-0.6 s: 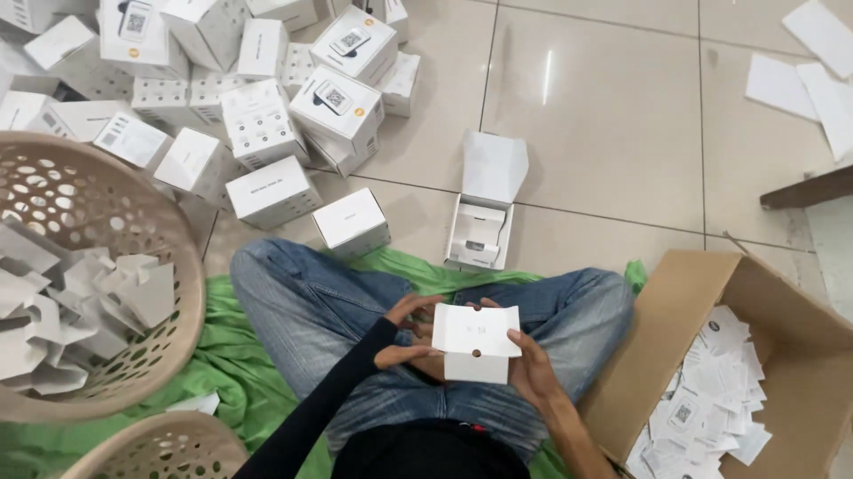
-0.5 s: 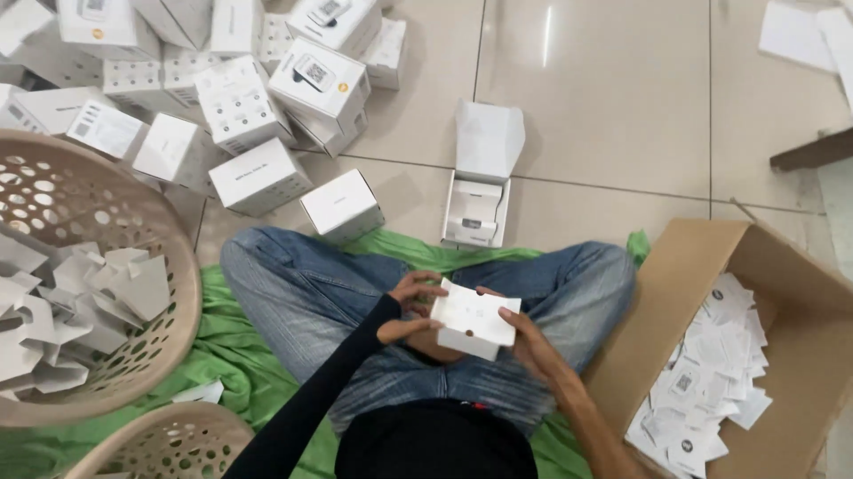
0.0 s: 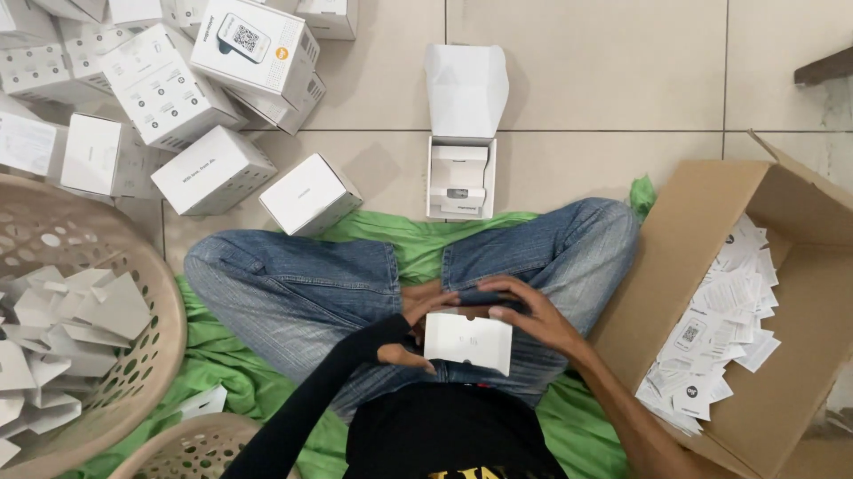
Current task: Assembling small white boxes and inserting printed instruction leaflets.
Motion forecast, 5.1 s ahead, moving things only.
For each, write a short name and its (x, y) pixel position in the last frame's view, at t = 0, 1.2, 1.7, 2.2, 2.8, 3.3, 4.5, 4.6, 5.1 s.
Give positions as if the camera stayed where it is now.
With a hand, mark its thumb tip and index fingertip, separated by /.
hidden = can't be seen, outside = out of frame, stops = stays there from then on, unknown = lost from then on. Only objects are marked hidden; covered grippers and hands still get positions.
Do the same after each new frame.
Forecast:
white cardboard insert: (468, 342) (484, 256) (467, 171) (471, 168) hidden hidden hidden hidden hidden
small white product box: (461, 170) (461, 170) (461, 170) (471, 166) (493, 177) (473, 172) hidden hidden hidden
small white product box: (311, 196) (311, 196) (311, 196) (311, 196) (311, 196) (311, 196) (305, 217) (363, 217) (476, 230)
left hand: (437, 369)/(457, 298) (447, 279)/(443, 216) (449, 190)/(420, 129) (448, 115)/(430, 74) (479, 181)/(454, 128) (453, 165)/(423, 133) (353, 231)/(318, 161) (370, 223)/(330, 164) (408, 210)/(418, 167)
right hand: (493, 317)/(482, 293) (518, 283)/(520, 220) (484, 190)/(504, 132) (507, 105)/(521, 72) (511, 179)/(521, 136) (494, 174)/(520, 134) (416, 234)/(427, 187) (414, 246)/(426, 196) (517, 217)/(504, 204)

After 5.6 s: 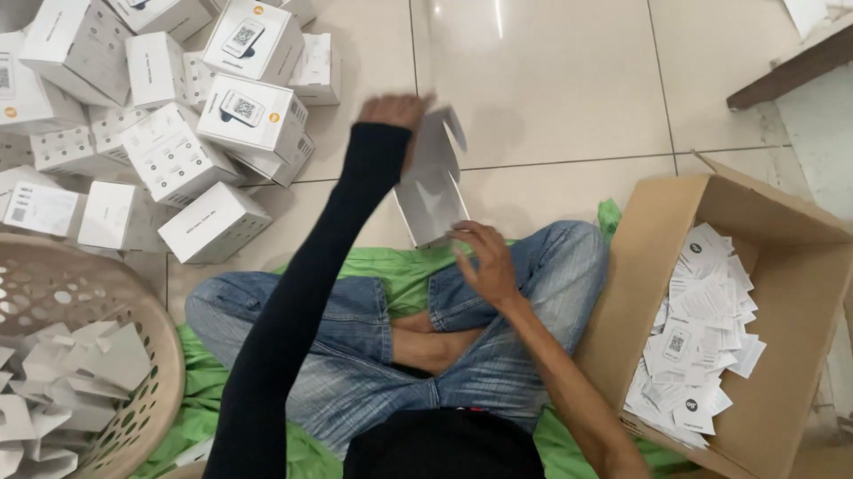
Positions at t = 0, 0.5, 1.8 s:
small white product box: (432, 197) (468, 205) (492, 205)
left hand: (409, 126)/(427, 94) (450, 205)/(472, 158) (609, 263)/(610, 260)
right hand: (460, 246)/(456, 225) (620, 268)/(617, 253) (713, 269)/(709, 261)

